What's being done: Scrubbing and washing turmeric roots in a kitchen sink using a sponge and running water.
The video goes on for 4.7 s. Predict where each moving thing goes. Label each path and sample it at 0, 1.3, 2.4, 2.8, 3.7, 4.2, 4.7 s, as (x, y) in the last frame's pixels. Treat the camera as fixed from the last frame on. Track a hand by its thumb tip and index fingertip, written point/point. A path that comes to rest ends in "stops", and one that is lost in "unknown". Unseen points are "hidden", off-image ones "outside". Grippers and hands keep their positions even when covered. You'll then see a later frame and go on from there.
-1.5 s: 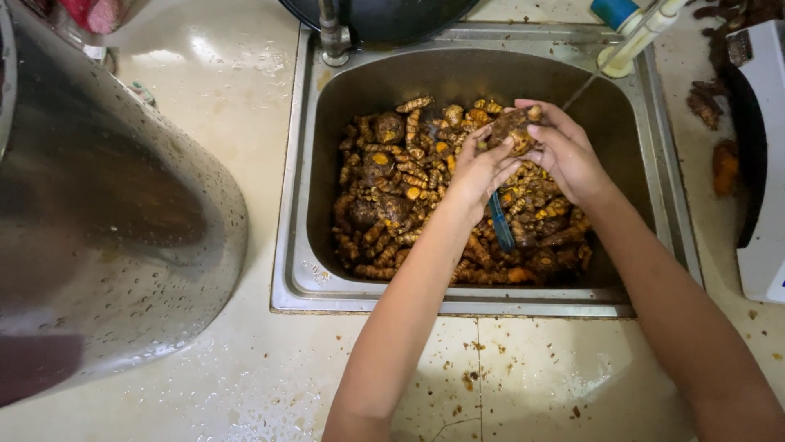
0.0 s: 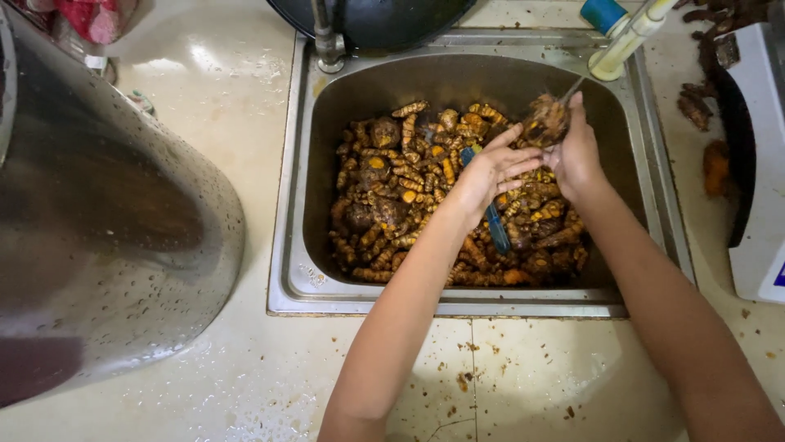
large round turmeric root: (546, 120) (569, 105) hidden hidden hidden (490, 156) (529, 122)
left hand: (525, 151)/(523, 129) (572, 81)/(555, 98) (475, 127)/(455, 121) (461, 137)/(440, 126) (471, 134)/(452, 121) (508, 129)/(484, 126) (518, 88)/(524, 109)
right hand: (578, 92)/(542, 106) (513, 327)/(465, 268) (358, 425)/(340, 392) (450, 377)/(427, 334) (594, 3)/(584, 71) outside/(570, 25) (576, 51)/(563, 65)

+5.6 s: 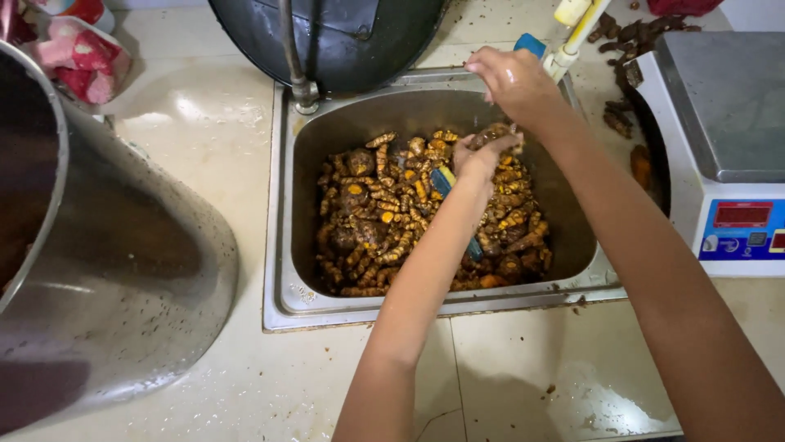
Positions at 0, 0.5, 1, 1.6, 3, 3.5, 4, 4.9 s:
large round turmeric root: (495, 138) (496, 142) (509, 105) (516, 100) (489, 115) (536, 127) (492, 125) (506, 108)
left hand: (519, 135)/(478, 138) (516, 150)/(468, 125) (427, 423)/(400, 301) (517, 143)/(523, 147) (499, 78)/(503, 99) (569, 125)/(541, 118) (475, 104)/(479, 124) (483, 73)/(493, 98)
right hand: (473, 66)/(468, 67) (492, 118)/(488, 123) (521, 89)/(506, 86) (511, 81)/(505, 81) (508, 103)/(527, 124) (532, 177)/(544, 184) (517, 102)/(509, 128) (498, 106)/(537, 75)

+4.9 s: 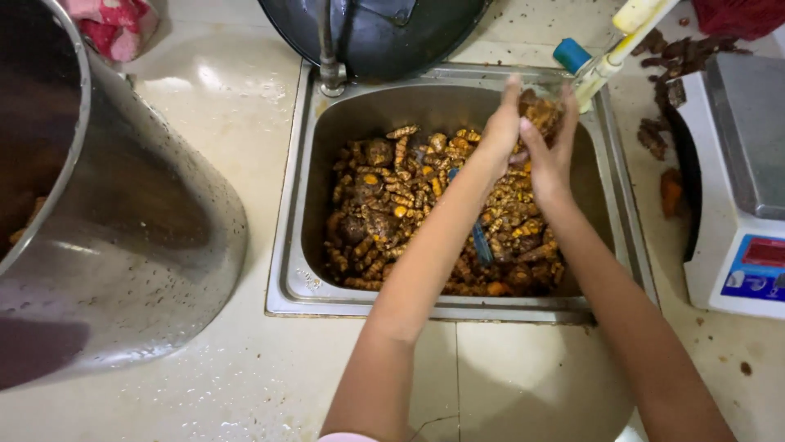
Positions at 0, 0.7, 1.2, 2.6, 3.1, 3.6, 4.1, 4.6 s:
large round turmeric root: (538, 115) (469, 153) (469, 157) (470, 160) (463, 162) (472, 163) (539, 117) hidden
blue-handled yellow sponge brush: (475, 227) (475, 227) (518, 146) (518, 141) (493, 155) (511, 153) (589, 101) (637, 96)
left hand: (521, 75)/(525, 103) (455, 131)/(473, 145) (468, 123)/(477, 142) (480, 131)/(476, 149) (475, 140)/(465, 146) (476, 127)/(474, 146) (566, 118)/(531, 108) (551, 128)/(584, 90)
right hand: (530, 112)/(575, 84) (467, 204)/(478, 212) (520, 170)/(527, 146) (515, 158)/(498, 131) (489, 177)/(459, 165) (499, 168)/(497, 137) (563, 121)/(594, 79) (618, 91)/(654, 56)

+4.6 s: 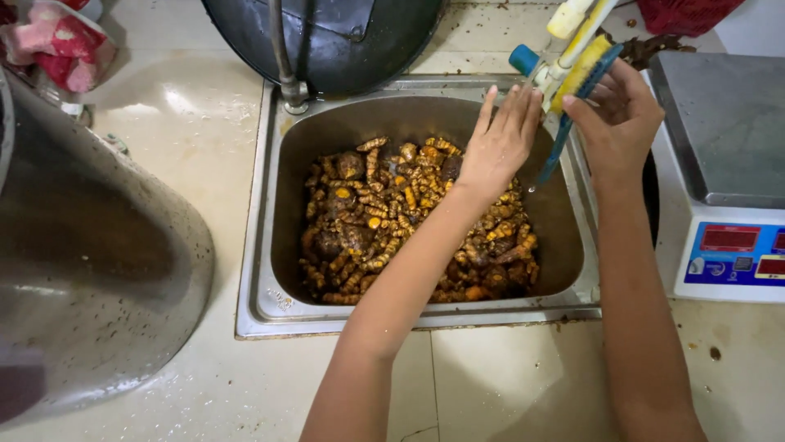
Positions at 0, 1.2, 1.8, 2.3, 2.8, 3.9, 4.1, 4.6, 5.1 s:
large round turmeric root: hidden (506, 122) (438, 157) (489, 126) (504, 96) (452, 160) (441, 162) (442, 163) (431, 158)
blue-handled yellow sponge brush: (578, 96) (552, 125) (466, 160) (529, 148) (514, 142) (490, 157) (463, 176) (465, 163) (463, 164)
left hand: (512, 130)/(538, 92) (507, 106)/(505, 118) (435, 137)/(427, 145) (456, 97)/(474, 95) (488, 86)/(496, 73) (453, 138)/(452, 137) (441, 141)/(438, 140) (450, 136)/(445, 152) (428, 124)/(442, 140)
right hand: (566, 92)/(595, 57) (535, 125)/(551, 83) (461, 182)/(446, 156) (528, 136)/(551, 121) (498, 155)/(525, 118) (485, 168)/(480, 138) (457, 193)/(446, 168) (461, 188)/(464, 140) (456, 184)/(461, 142)

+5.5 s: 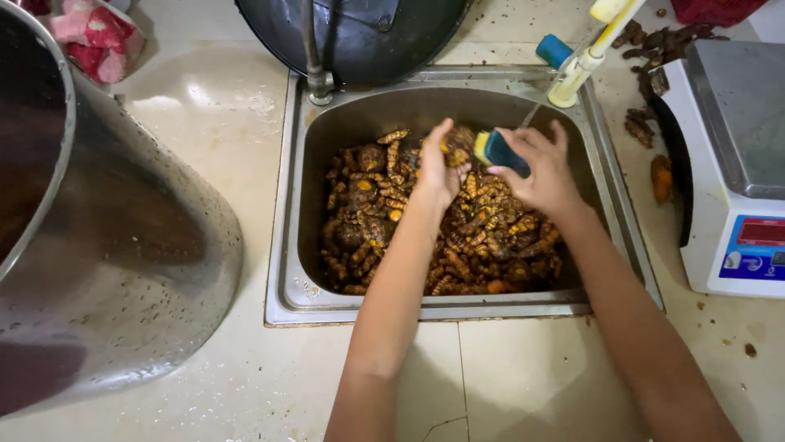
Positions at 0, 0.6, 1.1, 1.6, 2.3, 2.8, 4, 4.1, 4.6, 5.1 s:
large round turmeric root: (459, 146) (471, 148) (462, 144) (455, 132) (460, 159) (458, 169) (458, 162) (449, 164) (458, 150) (364, 43)
blue-handled yellow sponge brush: (499, 150) (505, 139) (481, 138) (506, 133) (483, 147) (494, 162) (495, 149) (489, 159) (491, 146) (499, 147)
left hand: (450, 112)/(463, 132) (470, 117)/(474, 140) (460, 117)/(478, 125) (435, 124)/(456, 128) (454, 129)/(472, 152) (458, 134)/(473, 154) (452, 134)/(463, 157) (446, 133)/(452, 153) (453, 126)/(462, 144) (413, 32)/(379, 36)
right hand: (491, 172)/(498, 131) (496, 142)/(511, 96) (470, 154)/(473, 121) (497, 143)/(512, 104) (478, 164)/(477, 130) (477, 175)/(468, 152) (485, 165)/(488, 127) (478, 174)/(477, 141) (489, 167)/(491, 136) (487, 165)/(500, 133)

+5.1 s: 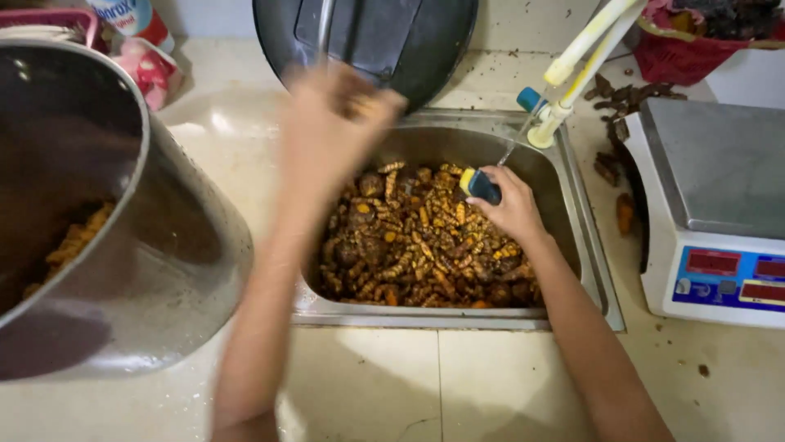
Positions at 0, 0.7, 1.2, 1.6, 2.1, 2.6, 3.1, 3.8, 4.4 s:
blue-handled yellow sponge brush: (480, 185) (474, 191) (473, 195) (475, 193) (478, 193) (472, 198) (501, 181) (493, 199) (483, 200)
right hand: (468, 200)/(480, 173) (468, 209)/(471, 176) (469, 213)/(470, 180) (470, 212)/(473, 179) (472, 211)/(474, 178) (467, 215)/(467, 186) (497, 172)/(510, 149) (488, 185)/(492, 189) (482, 192)/(487, 190)

